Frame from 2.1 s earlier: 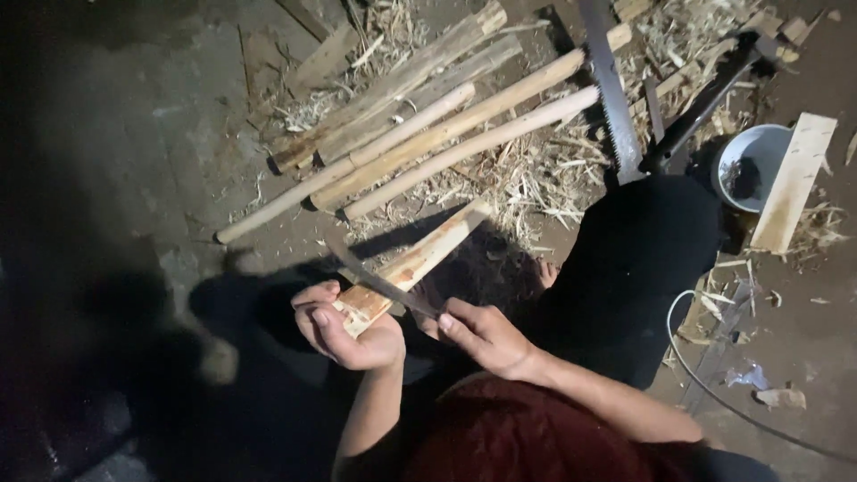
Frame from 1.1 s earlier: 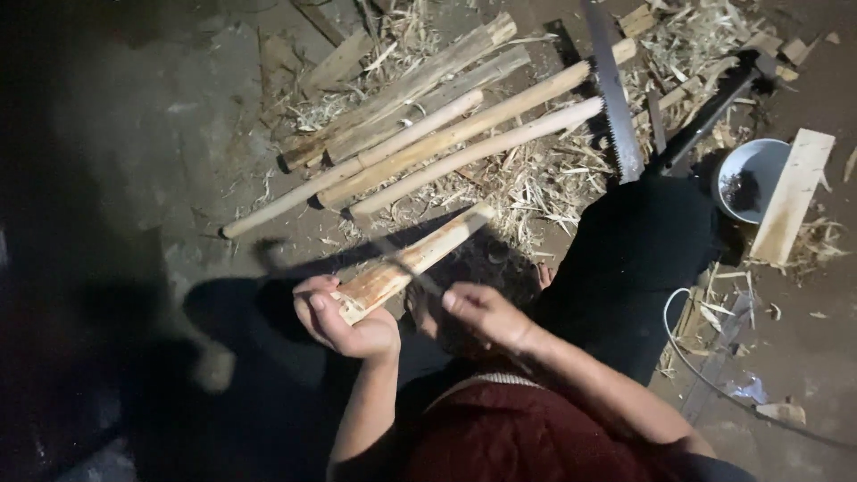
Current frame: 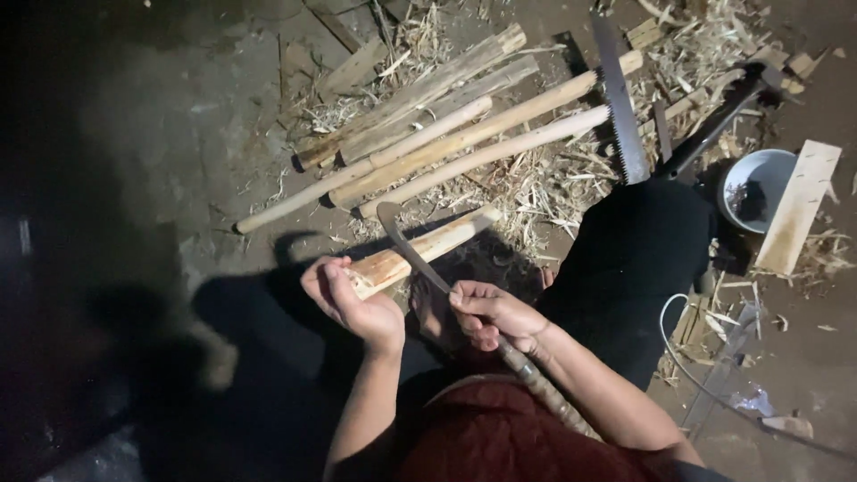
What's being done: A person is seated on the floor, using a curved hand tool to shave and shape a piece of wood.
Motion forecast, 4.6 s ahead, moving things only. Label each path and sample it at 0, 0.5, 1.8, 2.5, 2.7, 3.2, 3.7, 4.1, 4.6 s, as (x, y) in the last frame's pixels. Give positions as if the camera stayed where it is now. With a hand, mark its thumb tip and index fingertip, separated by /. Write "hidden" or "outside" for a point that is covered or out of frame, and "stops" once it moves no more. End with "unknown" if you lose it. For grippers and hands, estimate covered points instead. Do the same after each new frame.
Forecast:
flat pale wood piece with orange streaks: (423, 249) (390, 231) (394, 234) (401, 230) (404, 226) (409, 230) (391, 226) (385, 228) (385, 217)
curved billhook knife with long handle: (449, 289) (410, 300) (421, 281) (411, 273) (434, 256) (440, 265) (428, 265) (444, 259) (438, 262)
left hand: (328, 263)/(332, 269) (270, 245)/(286, 259) (280, 227)/(295, 240) (277, 224)/(295, 239) (278, 215)/(293, 232) (284, 223)/(296, 238) (270, 216)/(291, 230) (265, 228)/(280, 238) (265, 218)/(279, 224)
right hand: (453, 299)/(462, 306) (427, 304)/(434, 315) (437, 280)/(442, 289) (419, 276)/(425, 286) (441, 261)/(447, 270) (448, 269)/(452, 273) (441, 269)/(443, 276) (449, 265)/(450, 269) (447, 270)/(448, 267)

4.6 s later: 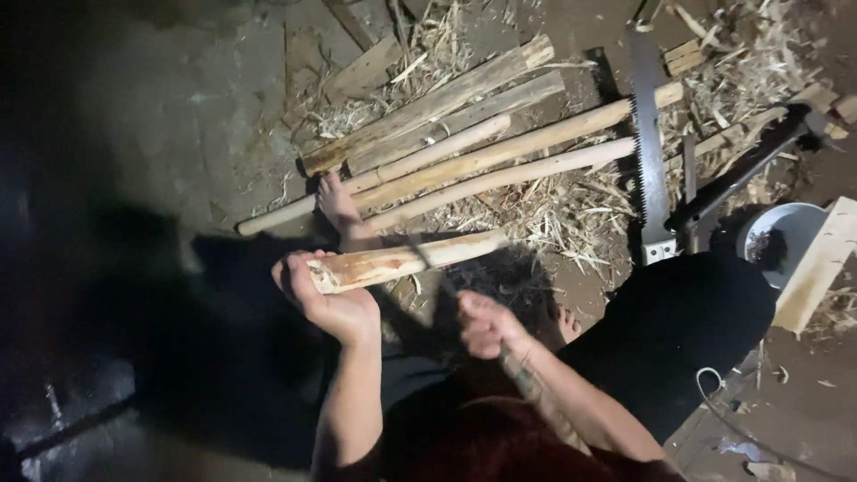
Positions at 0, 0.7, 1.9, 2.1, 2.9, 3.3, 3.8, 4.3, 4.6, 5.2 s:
flat pale wood piece with orange streaks: (410, 258) (397, 258) (428, 275) (438, 278) (420, 260) (415, 255) (412, 259) (428, 256) (422, 260) (415, 253)
curved billhook knife with long handle: (455, 293) (450, 287) (497, 284) (501, 285) (459, 299) (473, 285) (462, 290) (459, 299) (468, 291) (446, 297)
left hand: (282, 252)/(296, 258) (282, 255)/(283, 263) (337, 266)/(390, 265) (332, 264)/(394, 271) (284, 246)/(330, 257) (286, 245)/(308, 252) (279, 242)/(303, 254) (298, 243)/(321, 259) (292, 246)/(315, 262) (283, 237)/(303, 255)
right hand: (464, 302)/(465, 300) (455, 296)/(460, 299) (493, 292)/(499, 297) (498, 295)/(503, 299) (462, 315)/(473, 324) (471, 291)/(481, 304) (464, 292)/(474, 303) (462, 310)/(473, 318) (473, 300)/(480, 307) (455, 308)/(463, 311)

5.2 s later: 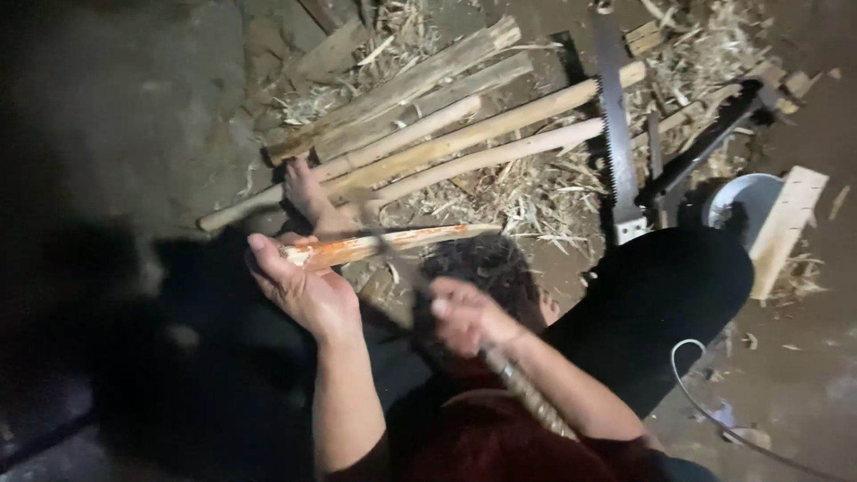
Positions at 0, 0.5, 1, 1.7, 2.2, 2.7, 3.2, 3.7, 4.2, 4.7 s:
flat pale wood piece with orange streaks: (391, 242) (372, 246) (372, 245) (367, 246) (364, 237) (358, 237) (363, 244) (362, 235) (360, 235) (357, 248)
curved billhook knife with long handle: (427, 287) (438, 276) (427, 279) (422, 284) (419, 281) (446, 255) (428, 274) (411, 296) (436, 262) (413, 293)
left hand: (250, 233)/(273, 251) (234, 237)/(259, 252) (230, 239)/(256, 254) (223, 249)/(246, 256) (212, 243)/(229, 244) (205, 246)/(224, 248) (221, 251)/(255, 256) (215, 250)/(259, 262) (217, 238)/(249, 253) (225, 248)/(256, 265)
right hand: (437, 297)/(445, 299) (437, 286)/(448, 292) (435, 291)/(444, 294) (432, 290)/(437, 292) (429, 287)/(435, 287) (446, 261)/(453, 265) (434, 283)/(442, 284) (424, 300)/(425, 291) (438, 274)/(445, 275) (424, 296)/(426, 295)

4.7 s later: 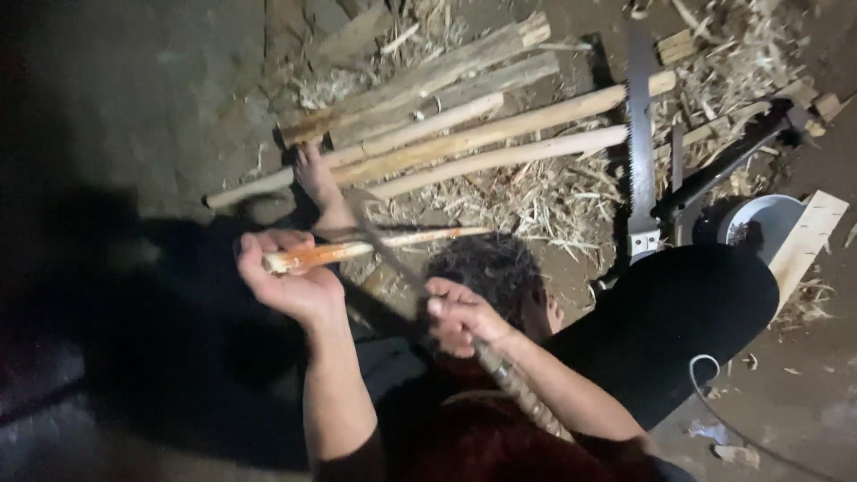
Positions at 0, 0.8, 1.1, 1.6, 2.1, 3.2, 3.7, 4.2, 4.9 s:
flat pale wood piece with orange streaks: (374, 245) (366, 243) (365, 248) (374, 246) (378, 238) (420, 235) (427, 222) (421, 219) (410, 217)
curved billhook knife with long handle: (424, 293) (419, 309) (424, 295) (446, 280) (471, 260) (462, 273) (447, 286) (465, 253) (466, 254)
left hand: (238, 236)/(269, 255) (226, 237)/(256, 258) (225, 235)/(255, 256) (229, 239)/(262, 258) (232, 229)/(263, 245) (278, 200)/(304, 224) (280, 184)/(310, 211) (279, 192)/(304, 213) (266, 190)/(287, 199)
right hand: (436, 298)/(438, 296) (432, 308)/(431, 304) (434, 304)/(434, 300) (450, 290)/(451, 285) (471, 265)/(473, 271) (467, 278)/(472, 283) (452, 291)/(464, 294) (465, 266)/(470, 274) (462, 269)/(468, 271)

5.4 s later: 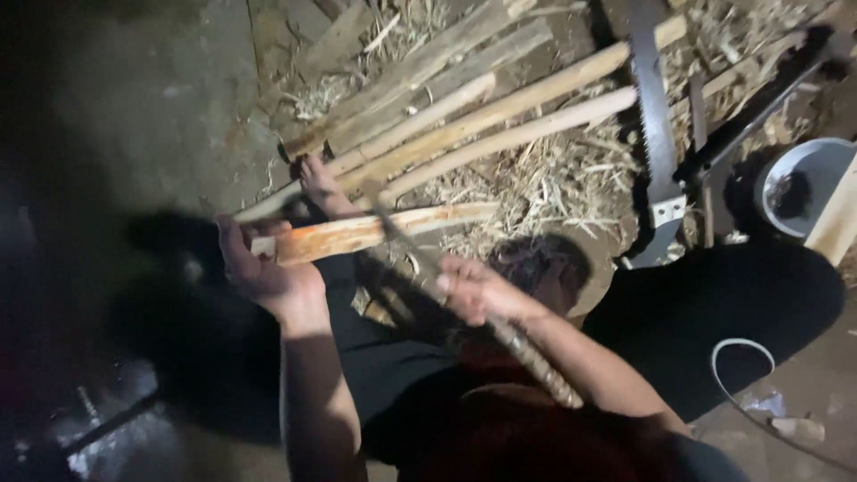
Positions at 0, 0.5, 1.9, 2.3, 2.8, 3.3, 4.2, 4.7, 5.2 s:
flat pale wood piece with orange streaks: (374, 230) (369, 238) (364, 250) (360, 246) (358, 247) (357, 244) (352, 248) (351, 242) (347, 248)
curved billhook knife with long handle: (435, 269) (455, 256) (435, 297) (441, 270) (436, 276) (455, 267) (435, 295) (459, 263) (465, 269)
left hand: (231, 229)/(236, 231) (220, 234)/(244, 251) (218, 246)/(249, 277) (214, 237)/(239, 265) (215, 235)/(224, 247) (209, 232)/(224, 246) (199, 250)/(231, 284) (202, 246)/(222, 262) (199, 243)/(216, 264)
right hand: (444, 276)/(454, 279) (452, 266)/(458, 267) (438, 296)/(447, 295) (437, 289)/(444, 284) (443, 286)/(450, 286) (447, 279)/(452, 275) (427, 303)/(429, 305) (450, 288)/(441, 280) (458, 281)/(458, 282)

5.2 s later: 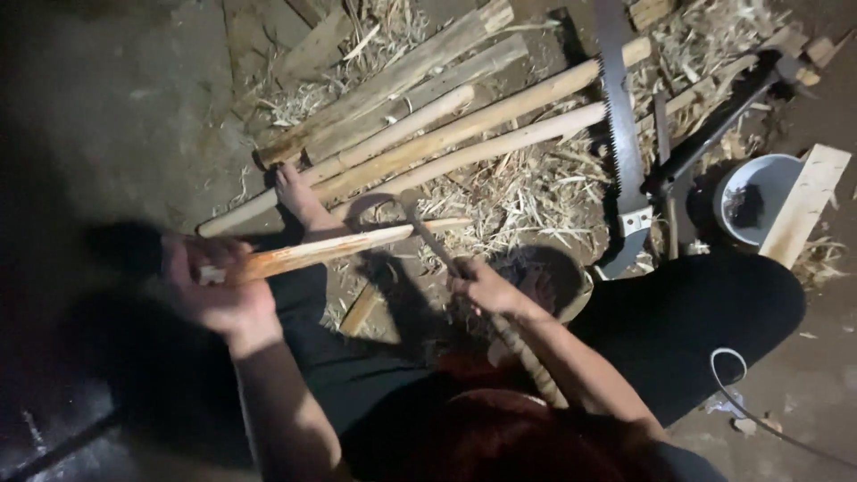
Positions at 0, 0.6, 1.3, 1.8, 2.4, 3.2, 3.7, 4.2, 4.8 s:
flat pale wood piece with orange streaks: (337, 246) (340, 239) (329, 236) (321, 236) (319, 239) (327, 227) (337, 244) (384, 305) (474, 190)
curved billhook knife with long handle: (454, 269) (474, 257) (467, 251) (437, 261) (434, 274) (471, 250) (481, 256) (465, 277) hidden
left hand: (181, 239)/(199, 261) (187, 235)/(199, 245) (171, 238)/(192, 252) (160, 234)/(174, 242) (153, 231)/(172, 237) (163, 222)/(185, 228) (201, 220)/(252, 252) (288, 265)/(347, 259) (509, 240)/(463, 189)
right hand: (447, 280)/(447, 282) (464, 270)/(465, 272) (456, 270)/(456, 269) (430, 282)/(434, 283) (433, 282)/(435, 271) (459, 262)/(464, 264) (468, 264)/(487, 239) (447, 276)/(455, 271) (480, 246)/(491, 250)

